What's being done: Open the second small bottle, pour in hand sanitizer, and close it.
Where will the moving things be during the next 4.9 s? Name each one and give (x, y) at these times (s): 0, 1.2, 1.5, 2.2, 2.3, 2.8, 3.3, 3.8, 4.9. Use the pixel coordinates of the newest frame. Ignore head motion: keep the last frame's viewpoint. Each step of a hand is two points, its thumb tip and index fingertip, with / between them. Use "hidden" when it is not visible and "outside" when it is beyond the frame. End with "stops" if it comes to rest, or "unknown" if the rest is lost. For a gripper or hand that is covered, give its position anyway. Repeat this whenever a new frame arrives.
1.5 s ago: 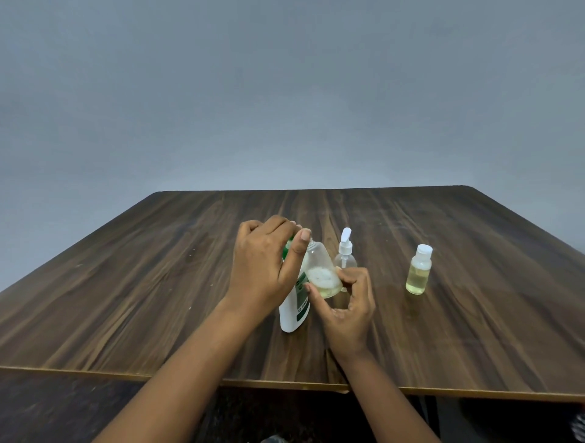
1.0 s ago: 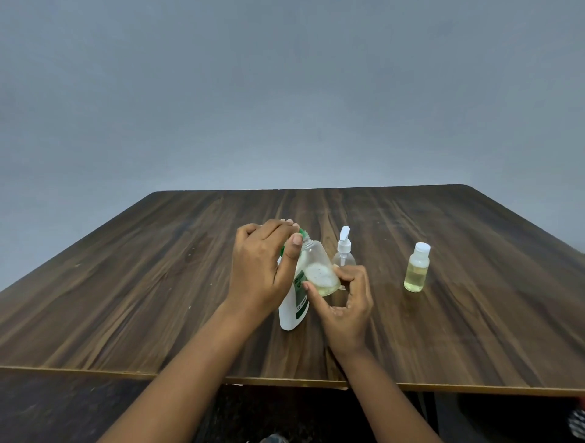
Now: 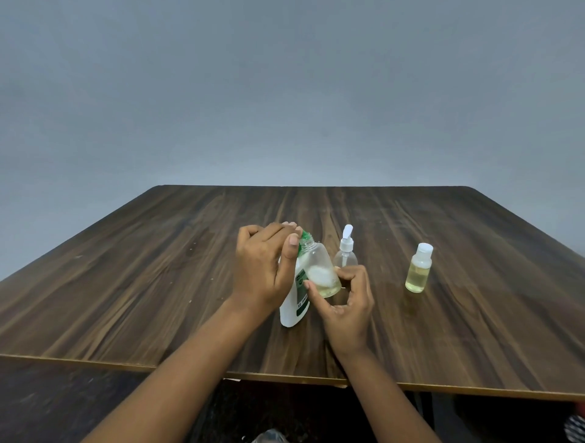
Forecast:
left hand: (289, 228)/(301, 232) (296, 215)/(297, 238) (311, 206)/(302, 235) (295, 222)/(299, 240) (294, 224)/(301, 238) (297, 227)/(303, 240) (295, 217)/(296, 239) (303, 225)/(304, 240) (303, 222)/(306, 237)

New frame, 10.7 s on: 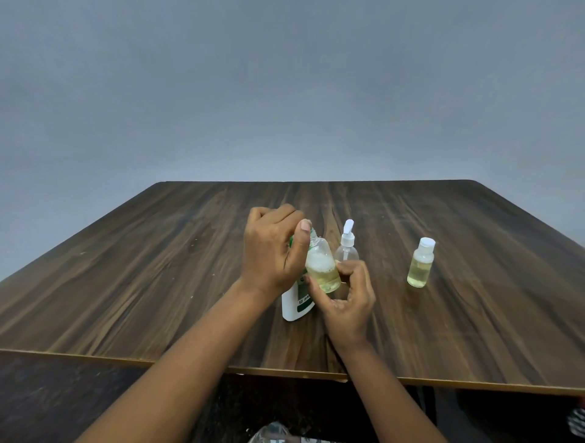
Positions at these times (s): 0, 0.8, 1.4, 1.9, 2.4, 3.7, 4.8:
left hand: (297, 213)/(303, 233) (300, 226)/(304, 238) (302, 230)/(306, 237) (298, 229)/(304, 235) (298, 225)/(304, 236) (304, 211)/(307, 229) (299, 215)/(306, 229)

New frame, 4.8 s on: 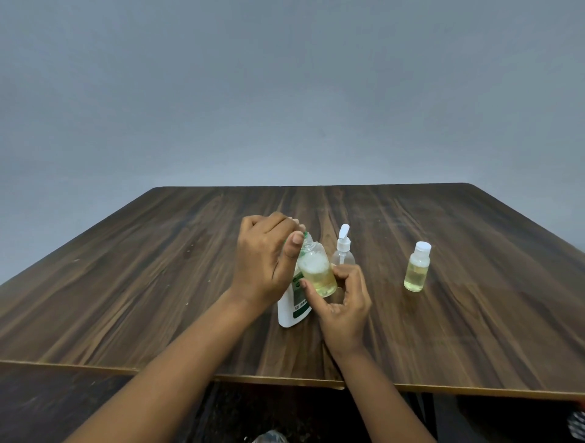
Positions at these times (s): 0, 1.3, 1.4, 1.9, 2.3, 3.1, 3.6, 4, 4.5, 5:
left hand: (293, 221)/(301, 235) (297, 214)/(298, 237) (300, 223)/(300, 241) (293, 227)/(302, 237) (297, 218)/(303, 233) (296, 218)/(299, 241) (300, 217)/(308, 193) (289, 226)/(306, 191) (284, 233)/(306, 207) (281, 232)/(300, 238)

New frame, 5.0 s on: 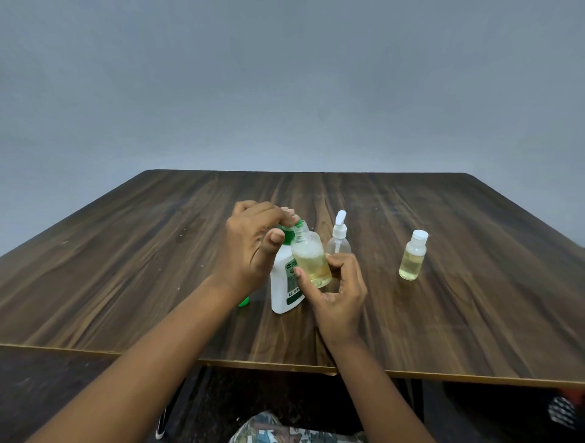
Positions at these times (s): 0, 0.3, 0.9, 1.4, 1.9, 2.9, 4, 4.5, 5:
left hand: (274, 214)/(295, 223) (288, 204)/(294, 222) (294, 212)/(295, 220) (291, 205)/(298, 219) (288, 206)/(295, 220) (292, 211)/(292, 230) (290, 205)/(295, 227) (289, 197)/(290, 222) (289, 193)/(293, 220)

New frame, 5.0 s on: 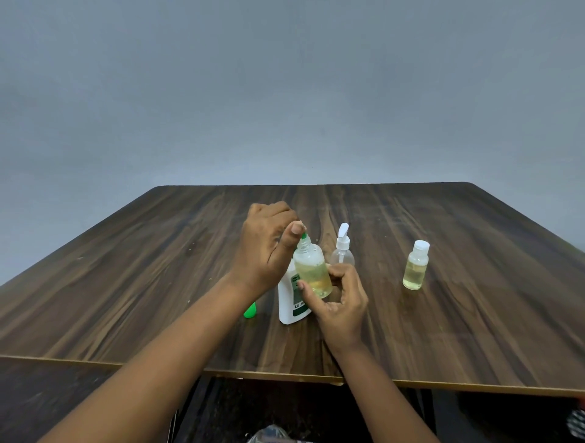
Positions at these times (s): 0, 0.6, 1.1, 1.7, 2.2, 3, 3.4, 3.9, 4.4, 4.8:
small clear open-necked bottle: (313, 269) (315, 268) (314, 270) (314, 269) (313, 273) (314, 271) (314, 271) (312, 270) (343, 269) (345, 280)
left hand: (292, 210)/(297, 234) (296, 210)/(298, 235) (292, 216)/(299, 238) (291, 214)/(301, 237) (292, 219)/(296, 243) (295, 217)/(299, 238) (297, 217)/(298, 240) (264, 227)/(293, 212) (262, 322)/(254, 286) (246, 310)/(241, 298)
right hand: (302, 280)/(325, 272) (305, 279)/(328, 272) (305, 281)/(327, 274) (304, 280)/(326, 274) (303, 283)/(325, 279) (304, 281)/(327, 275) (304, 281)/(326, 274) (304, 282)/(322, 274) (330, 282)/(353, 260) (332, 288)/(348, 267)

